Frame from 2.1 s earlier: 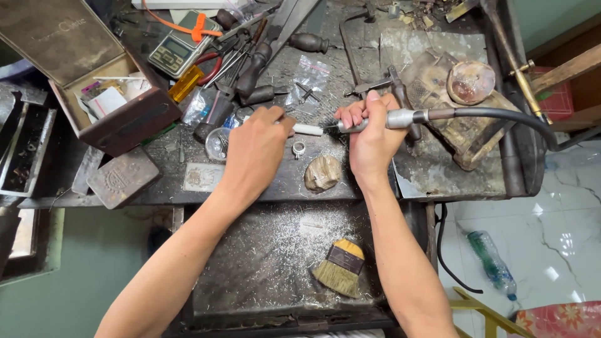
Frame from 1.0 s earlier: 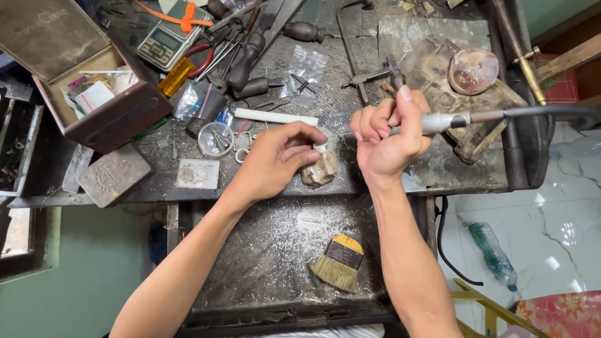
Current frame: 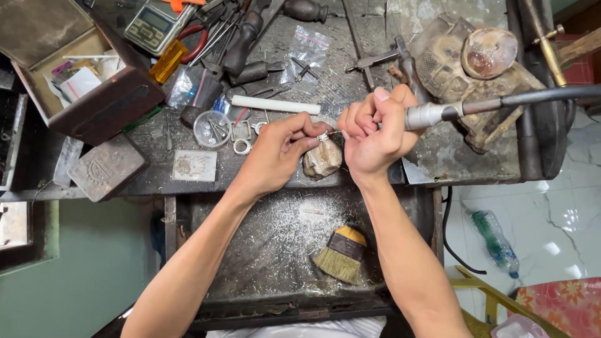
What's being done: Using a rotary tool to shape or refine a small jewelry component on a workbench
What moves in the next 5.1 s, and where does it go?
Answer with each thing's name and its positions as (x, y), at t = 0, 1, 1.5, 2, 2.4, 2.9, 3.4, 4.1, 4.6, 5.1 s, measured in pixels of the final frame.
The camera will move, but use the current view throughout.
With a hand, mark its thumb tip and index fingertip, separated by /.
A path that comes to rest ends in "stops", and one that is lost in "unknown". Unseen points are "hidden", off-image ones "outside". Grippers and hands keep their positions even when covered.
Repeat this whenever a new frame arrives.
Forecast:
silver flex-shaft rotary handpiece: (418, 117) (413, 115) (412, 116) (428, 118) (433, 119) (437, 120) (436, 118) (418, 118) (410, 124) (426, 121)
left hand: (318, 141)/(319, 142) (318, 139)/(318, 141) (318, 139)/(318, 142) (317, 140)/(318, 139) (316, 138)/(318, 122) (317, 145)/(322, 120) (314, 143)/(318, 118) (318, 141)/(317, 139) stops
right hand: (376, 91)/(383, 120) (367, 92)/(375, 119) (367, 92)/(375, 121) (384, 93)/(390, 121) (393, 92)/(397, 118) (395, 92)/(398, 119) (391, 93)/(398, 120) (369, 97)/(379, 123) (359, 102)/(371, 129) (379, 100)/(389, 125)

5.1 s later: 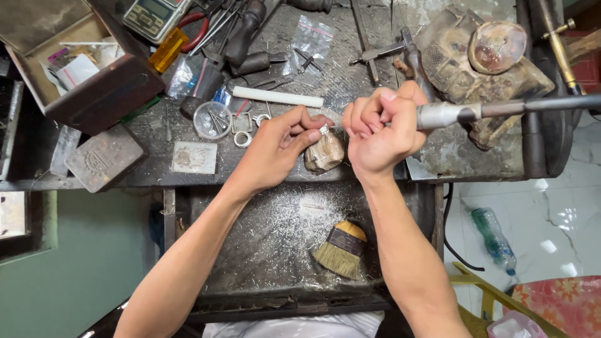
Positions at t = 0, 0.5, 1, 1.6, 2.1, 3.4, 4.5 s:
silver flex-shaft rotary handpiece: (432, 115) (417, 117) (415, 120) (449, 118) (467, 117) (408, 91) (442, 109)
silver ring: (323, 131) (324, 129) (324, 131) (321, 131) (318, 129) (304, 128) (312, 127)
left hand: (321, 132)/(319, 135) (321, 132)/(319, 137) (321, 132)/(321, 135) (317, 138)/(320, 129) (317, 140)/(316, 118) (295, 100)/(295, 99) (309, 133)/(318, 107)
right hand: (384, 93)/(393, 119) (366, 94)/(376, 121) (365, 97)/(375, 122) (403, 90)/(409, 116) (429, 85)/(429, 111) (378, 59)/(372, 85) (422, 69)/(407, 106)

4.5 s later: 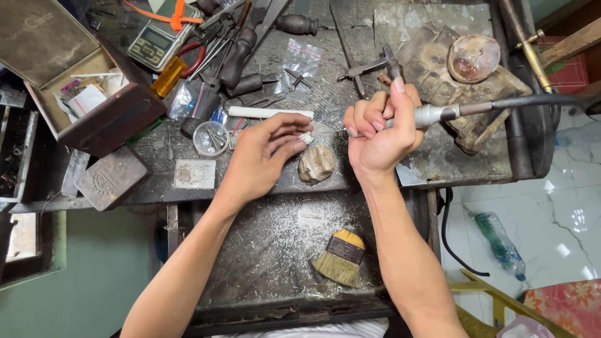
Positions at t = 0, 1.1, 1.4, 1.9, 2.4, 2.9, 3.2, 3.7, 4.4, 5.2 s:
silver flex-shaft rotary handpiece: (423, 116) (421, 115) (415, 115) (410, 115) (406, 123) (403, 125) (403, 126) (402, 125) (406, 125) (395, 125)
left hand: (303, 145)/(310, 120) (313, 146)/(317, 134) (311, 148)/(314, 141) (312, 146)/(314, 144) (313, 145)/(315, 145) (313, 145)/(316, 148) (312, 145)/(314, 148) (312, 145)/(313, 149) (312, 147)/(303, 151) (313, 147)/(304, 153)
right hand: (402, 81)/(391, 116) (382, 93)/(390, 119) (376, 95)/(387, 119) (370, 98)/(382, 119) (364, 103)/(374, 125) (360, 104)/(371, 129) (358, 105)/(370, 130) (358, 104)/(370, 129) (366, 108)/(378, 129) (350, 111)/(363, 130)

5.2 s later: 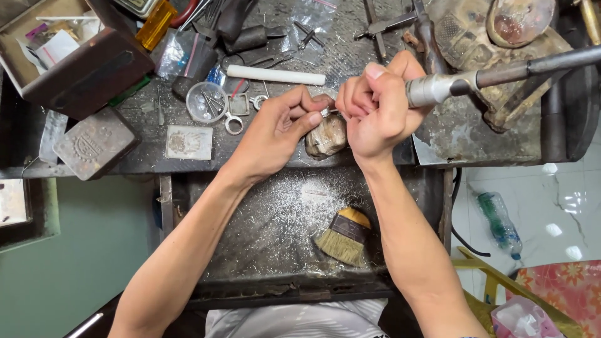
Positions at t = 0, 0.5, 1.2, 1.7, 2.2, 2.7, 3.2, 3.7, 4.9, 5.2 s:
silver flex-shaft rotary handpiece: (425, 91) (428, 91) (425, 71) (415, 66) (452, 81) (440, 82) (432, 75) (431, 82) (431, 93) (455, 92)
right hand: (372, 72)/(385, 96) (375, 72)/(390, 96) (393, 36)/(395, 68) (385, 30)/(388, 63) (405, 55)/(416, 87) (392, 60)/(407, 88) (379, 60)/(395, 89) (376, 64)/(390, 92) (378, 69)/(391, 95) (407, 66)/(410, 94)

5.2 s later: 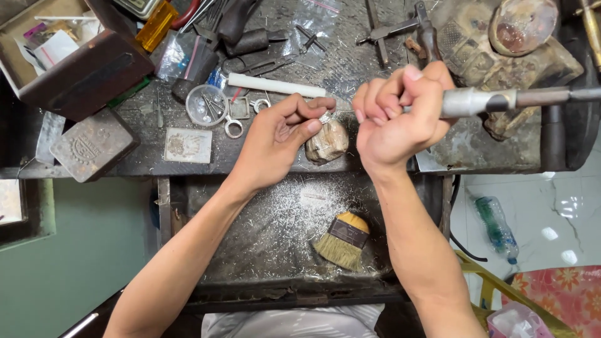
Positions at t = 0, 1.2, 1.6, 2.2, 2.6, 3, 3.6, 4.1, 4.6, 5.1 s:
silver flex-shaft rotary handpiece: (455, 102) (427, 68) (425, 69) (440, 92) (427, 95) (426, 93) (448, 94) (426, 76) (434, 75) (442, 91)
right hand: (407, 75)/(411, 104) (386, 44)/(391, 70) (384, 44)/(389, 71) (394, 62)/(396, 95) (376, 65)/(384, 101) (372, 74)/(385, 101) (402, 67)/(407, 97) (386, 49)/(389, 76) (390, 47)/(393, 73) (403, 52)/(406, 95)

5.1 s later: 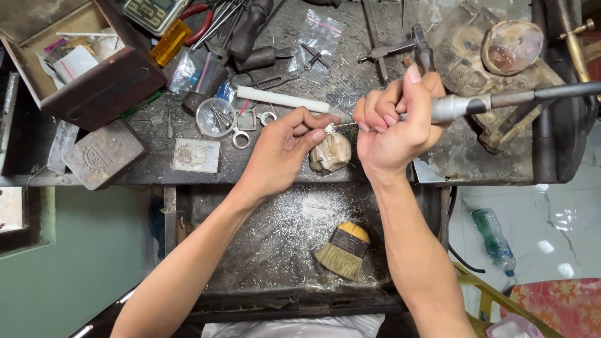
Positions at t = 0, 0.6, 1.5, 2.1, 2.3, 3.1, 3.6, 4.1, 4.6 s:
silver flex-shaft rotary handpiece: (443, 109) (441, 110) (436, 113) (436, 116) (434, 115) (435, 111) (448, 118) (426, 89) (412, 91)
silver ring: (330, 129) (330, 130) (330, 131) (330, 131) (330, 131) (331, 131) (331, 132) (307, 130) (302, 137)
left hand: (325, 133)/(326, 133) (325, 133)/(311, 140) (326, 135)/(314, 139) (326, 134)/(324, 140) (327, 134)/(325, 139) (326, 135)/(325, 139) (328, 135)/(325, 137) (310, 142)/(311, 124) (301, 113)/(305, 108)
right hand: (408, 73)/(410, 112) (403, 81)/(410, 113) (390, 86)/(401, 114) (392, 82)/(399, 114) (390, 84)/(396, 116) (386, 82)/(395, 113) (405, 84)/(407, 113) (398, 47)/(390, 80) (384, 50)/(376, 85)

